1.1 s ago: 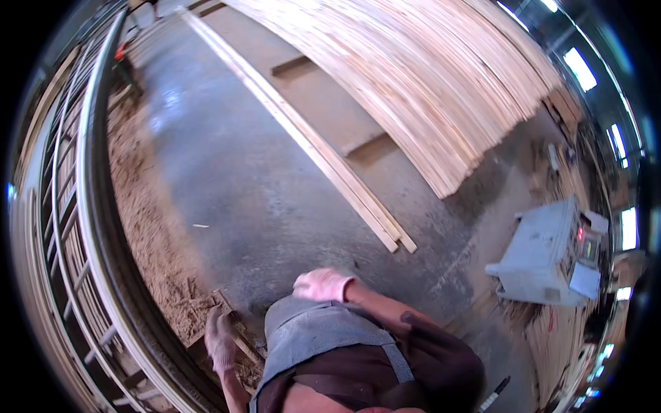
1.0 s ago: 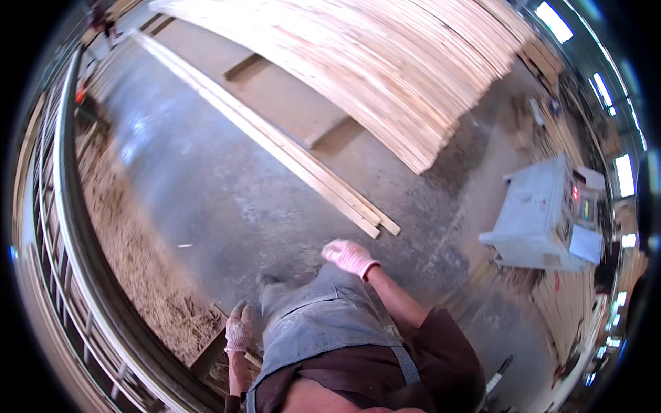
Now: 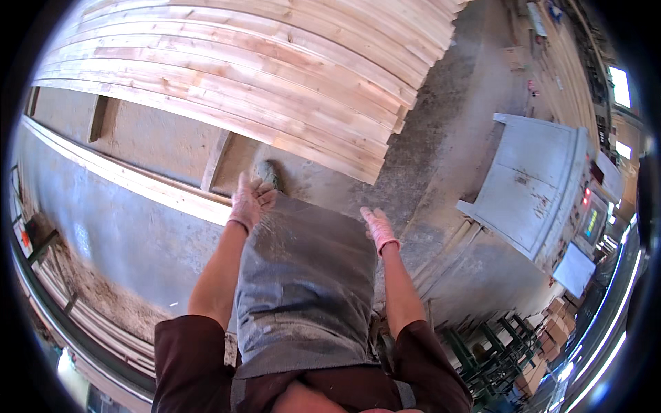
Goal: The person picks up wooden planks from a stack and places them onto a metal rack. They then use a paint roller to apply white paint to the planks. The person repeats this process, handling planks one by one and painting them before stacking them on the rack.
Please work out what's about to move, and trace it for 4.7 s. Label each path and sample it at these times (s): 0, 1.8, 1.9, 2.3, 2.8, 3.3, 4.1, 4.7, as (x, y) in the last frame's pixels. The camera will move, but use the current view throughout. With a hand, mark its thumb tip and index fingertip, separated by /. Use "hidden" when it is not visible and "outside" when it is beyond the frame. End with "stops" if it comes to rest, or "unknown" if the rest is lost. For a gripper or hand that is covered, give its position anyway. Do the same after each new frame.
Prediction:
bundle of long pale wooden planks: (196, 112) (221, 136) (215, 137) (202, 164) (184, 157) (206, 180) (172, 331) (154, 361)
left hand: (239, 174)/(260, 181) (282, 144)/(290, 145) (279, 145)/(287, 145) (270, 180)/(279, 176) (302, 186)/(314, 176) (281, 200)/(291, 180) (304, 352)/(297, 345) (356, 381)/(366, 373)
right hand: (361, 209)/(368, 207) (337, 182)/(338, 180) (335, 181)/(335, 179) (356, 189)/(362, 180) (366, 182)/(367, 188) (359, 198)/(360, 201) (311, 315)/(310, 300) (202, 368)/(215, 371)

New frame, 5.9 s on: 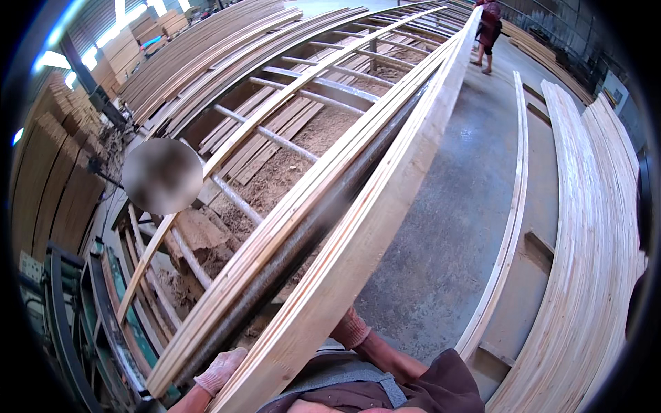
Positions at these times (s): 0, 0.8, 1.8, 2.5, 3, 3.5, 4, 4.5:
bundle of long pale wooden planks: (382, 206) (306, 164) (236, 196) (250, 218) (222, 234) (205, 229) (200, 242) (196, 266)
left hand: (246, 361)/(244, 363) (186, 277)/(189, 289) (204, 263)/(212, 275) (222, 251)/(227, 275) (194, 217)/(189, 225) (212, 245)/(187, 237) (218, 267)/(206, 269) (150, 353)/(143, 365)
right hand: (314, 315)/(306, 302) (242, 227)/(237, 235) (249, 162)/(238, 154) (278, 171)/(254, 160) (271, 175)/(252, 159) (237, 164)/(245, 158) (234, 168)/(244, 162) (232, 182)/(241, 177)

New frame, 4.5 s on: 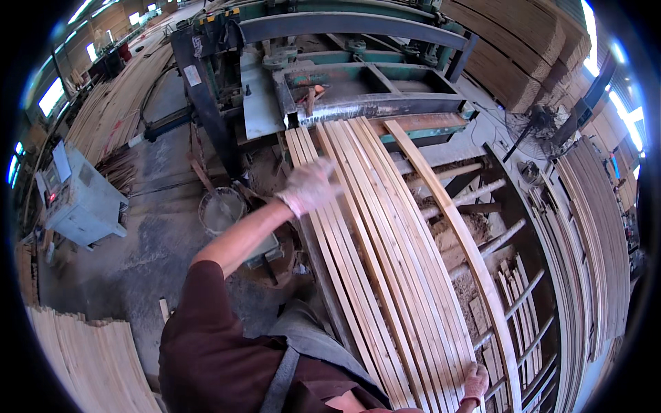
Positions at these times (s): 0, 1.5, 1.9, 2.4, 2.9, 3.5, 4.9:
bundle of long pale wooden planks: (421, 268) (404, 275) (407, 278) (393, 245) (396, 247) (400, 255) (418, 249)
left hand: (344, 188)/(332, 160) (330, 202)/(340, 171) (357, 233)/(359, 200) (333, 150)/(323, 130) (354, 153)/(350, 128) (391, 221)/(391, 185) (363, 249)/(364, 214)
right hand: (475, 362)/(474, 367) (459, 320)/(462, 327) (455, 320)/(459, 323) (425, 305)/(445, 291) (427, 310)/(455, 295) (443, 303)/(433, 307) (432, 317)/(439, 314)

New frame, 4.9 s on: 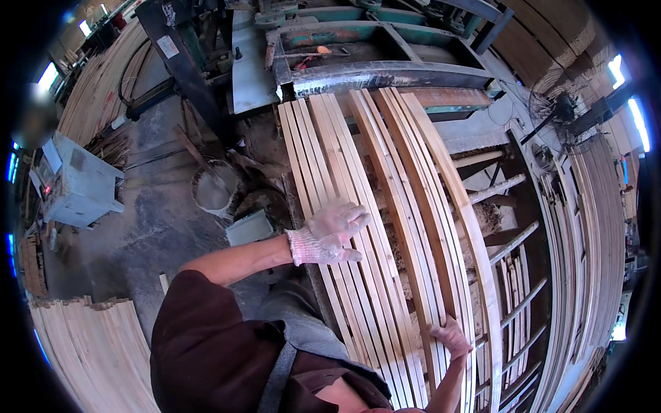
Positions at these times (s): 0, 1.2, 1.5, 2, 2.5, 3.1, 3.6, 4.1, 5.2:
bundle of long pale wooden planks: (423, 248) (423, 256) (418, 262) (420, 266) (426, 299) (407, 297) (409, 266) (413, 269) (406, 245)
narrow bundle of long pale wooden planks: (346, 274) (346, 274) (346, 274) (346, 274) (349, 318) (357, 305) (374, 288) (380, 287) (345, 235)
left hand: (363, 260)/(367, 214) (372, 278)/(381, 236) (378, 280)/(389, 239) (381, 278)/(390, 239) (371, 289)/(379, 249) (372, 277)/(380, 241) (382, 295)/(391, 248) (346, 310)/(370, 275) (248, 215)/(248, 216)
right hand: (428, 327)/(436, 319) (397, 345)/(398, 325) (397, 340)/(400, 329) (382, 326)/(386, 322) (415, 344)/(418, 336) (452, 350)/(449, 354) (455, 324)/(454, 331) (459, 321)/(457, 328) (263, 324)/(268, 324)

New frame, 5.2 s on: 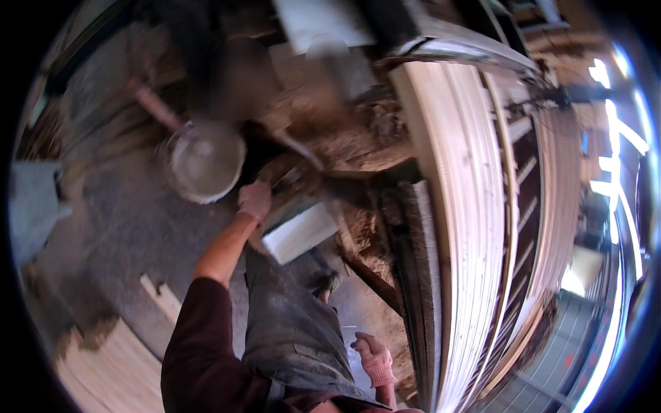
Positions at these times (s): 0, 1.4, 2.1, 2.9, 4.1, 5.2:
metal scraper with black handle: hidden (479, 79) (451, 79) (418, 171) (362, 250) (455, 72)
left hand: (266, 193)/(263, 194) (233, 299)/(244, 306) (209, 297)/(215, 312) (221, 302)/(229, 304) (327, 258)/(328, 263) (221, 285)/(227, 285)
right hand: (360, 341)/(358, 336) (469, 94)/(469, 89) (443, 102)/(443, 94) (420, 212)/(417, 189) (388, 273)/(385, 252) (453, 96)/(441, 88)

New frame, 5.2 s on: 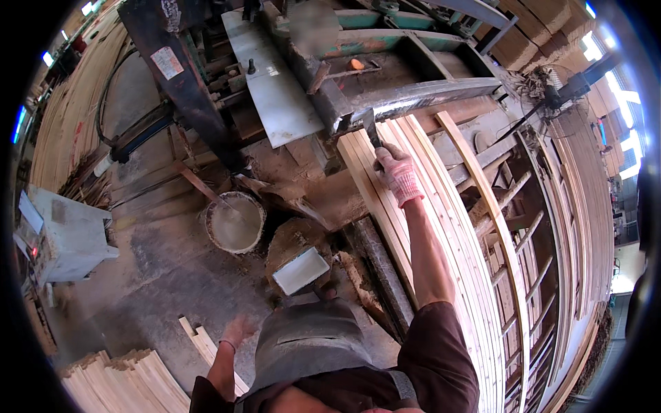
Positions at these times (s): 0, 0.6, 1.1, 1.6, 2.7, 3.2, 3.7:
metal scraper with black handle: (372, 131) (351, 175) (320, 278) (329, 291) (288, 240) stops
teal box-shaped roller applicator holding white liquid: (302, 271) (302, 271) (302, 271) (302, 271) (302, 273) (338, 282) (502, 320)
left hand: (243, 315)/(249, 318) (254, 328)/(251, 323) (276, 312)/(280, 315) (330, 299)/(339, 302) (282, 251)/(276, 251) (234, 289)/(235, 300) (287, 345)/(289, 351)
right hand: (380, 149)/(376, 145) (375, 195)/(365, 192) (337, 290)/(336, 285) (347, 306)/(346, 296) (309, 289)/(314, 288) (347, 310)/(351, 291) (496, 335)/(493, 336)

